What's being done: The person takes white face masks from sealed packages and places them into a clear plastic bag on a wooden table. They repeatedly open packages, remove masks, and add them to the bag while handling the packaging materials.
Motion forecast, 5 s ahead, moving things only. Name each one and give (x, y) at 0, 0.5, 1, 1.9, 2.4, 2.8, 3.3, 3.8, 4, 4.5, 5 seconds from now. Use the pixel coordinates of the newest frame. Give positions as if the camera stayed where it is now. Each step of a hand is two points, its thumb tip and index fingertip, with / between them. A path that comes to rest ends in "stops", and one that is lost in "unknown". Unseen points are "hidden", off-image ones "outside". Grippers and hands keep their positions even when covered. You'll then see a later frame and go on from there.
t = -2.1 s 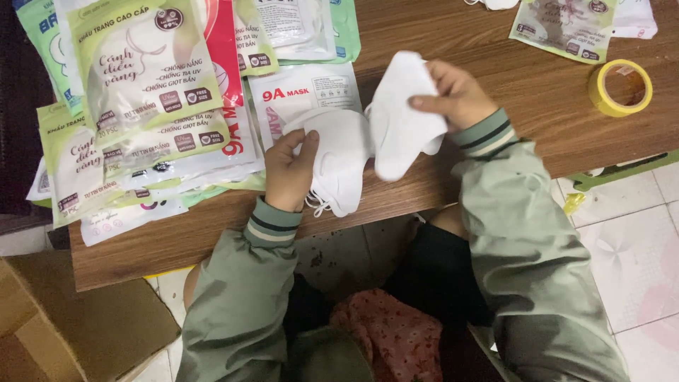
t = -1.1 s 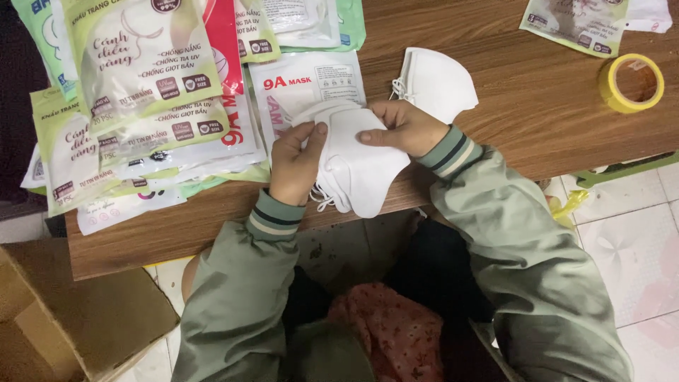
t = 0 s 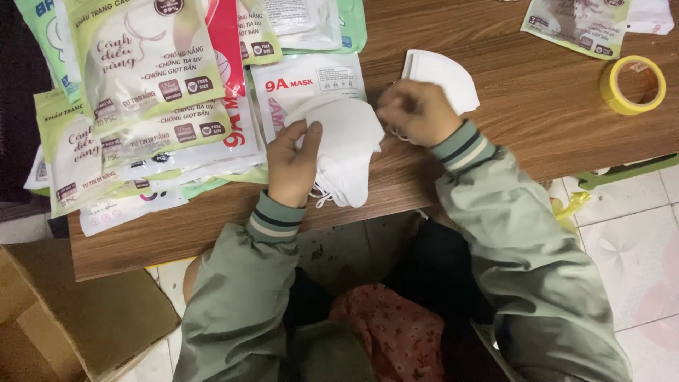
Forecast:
white face mask: (441, 81) (441, 81) (441, 81) (437, 96) (440, 93) (428, 100) (363, 164) (356, 176) (363, 171) (354, 170) (359, 173)
left hand: (314, 121)/(322, 120) (321, 127)/(329, 124) (322, 126)/(331, 124) (323, 126)/(330, 124) (323, 127)/(331, 124) (322, 126)/(330, 125) (320, 123)/(333, 122) (318, 126)/(327, 125) (322, 125)/(330, 124) (323, 124)/(333, 125) (329, 125)/(340, 130)
right hand: (378, 112)/(378, 102) (430, 97)/(456, 58) (430, 95)/(454, 73) (431, 100)/(450, 75) (443, 83)/(440, 72) (427, 91)/(418, 53) (363, 150)/(338, 105) (359, 163)/(329, 110) (356, 155)/(335, 108) (358, 132)/(355, 127) (355, 139)/(356, 132)

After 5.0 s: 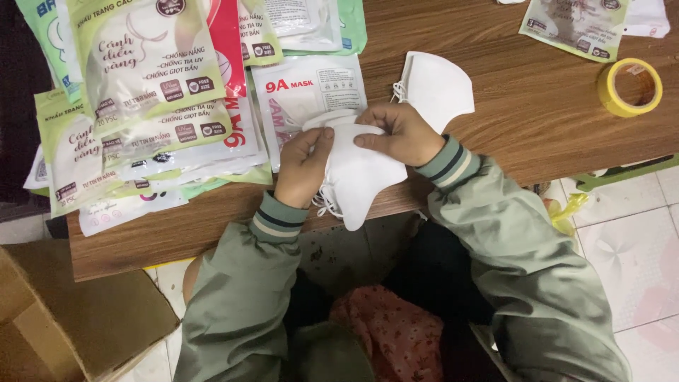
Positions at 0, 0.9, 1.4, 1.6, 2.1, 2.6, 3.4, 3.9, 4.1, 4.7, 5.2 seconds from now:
white face mask: (360, 170) (352, 157) (351, 156) (350, 153) hidden hidden hidden hidden hidden hidden hidden
white face mask: (438, 88) (438, 88) (428, 97) (428, 91) (377, 148) (348, 160) stops
left hand: (329, 125)/(340, 131) (315, 130)/(308, 99) (324, 141)/(334, 127) (322, 139)/(331, 128) (335, 123)/(330, 119) (327, 128)/(331, 128) (326, 127)/(330, 127) (327, 127)/(335, 132) stops
right hand: (355, 139)/(356, 133) (422, 98)/(448, 59) (436, 83)/(446, 55) (444, 58)/(450, 57) (376, 107)/(376, 99) (411, 79)/(411, 73) (420, 97)/(451, 57) (421, 98)/(449, 57) (421, 99)/(453, 60) (442, 73)/(453, 57) (454, 50)/(454, 46)

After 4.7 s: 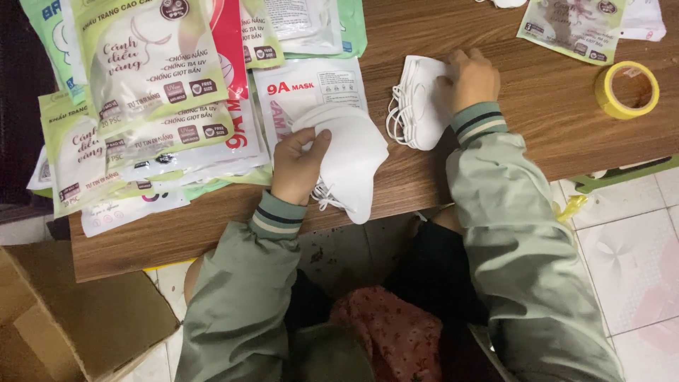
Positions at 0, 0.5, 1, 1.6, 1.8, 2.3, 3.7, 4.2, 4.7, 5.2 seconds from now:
white face mask: (426, 101) (425, 95) (379, 156) (362, 172) (356, 167) (354, 165) (350, 165) hidden hidden hidden
white face mask: hidden hidden (435, 92) (435, 92) (435, 92) (435, 92) (426, 103) (361, 171) (359, 170) (354, 168)
left hand: (328, 132)/(332, 133) (326, 131)/(332, 138) (327, 128)/(331, 131) (334, 134)/(335, 136) (329, 132)/(332, 135) (331, 133)/(335, 149) (330, 132)/(336, 146) (330, 128)/(337, 137) (332, 131)/(337, 138) (333, 133)/(339, 146)
right hand: (442, 78)/(453, 62) (454, 55)/(453, 51) (376, 110)/(373, 104) (354, 127)/(351, 123) (363, 114)/(362, 112) (424, 102)/(449, 64) (449, 57)/(455, 55) (358, 126)/(355, 119) (360, 115)/(359, 112) (422, 99)/(448, 63)

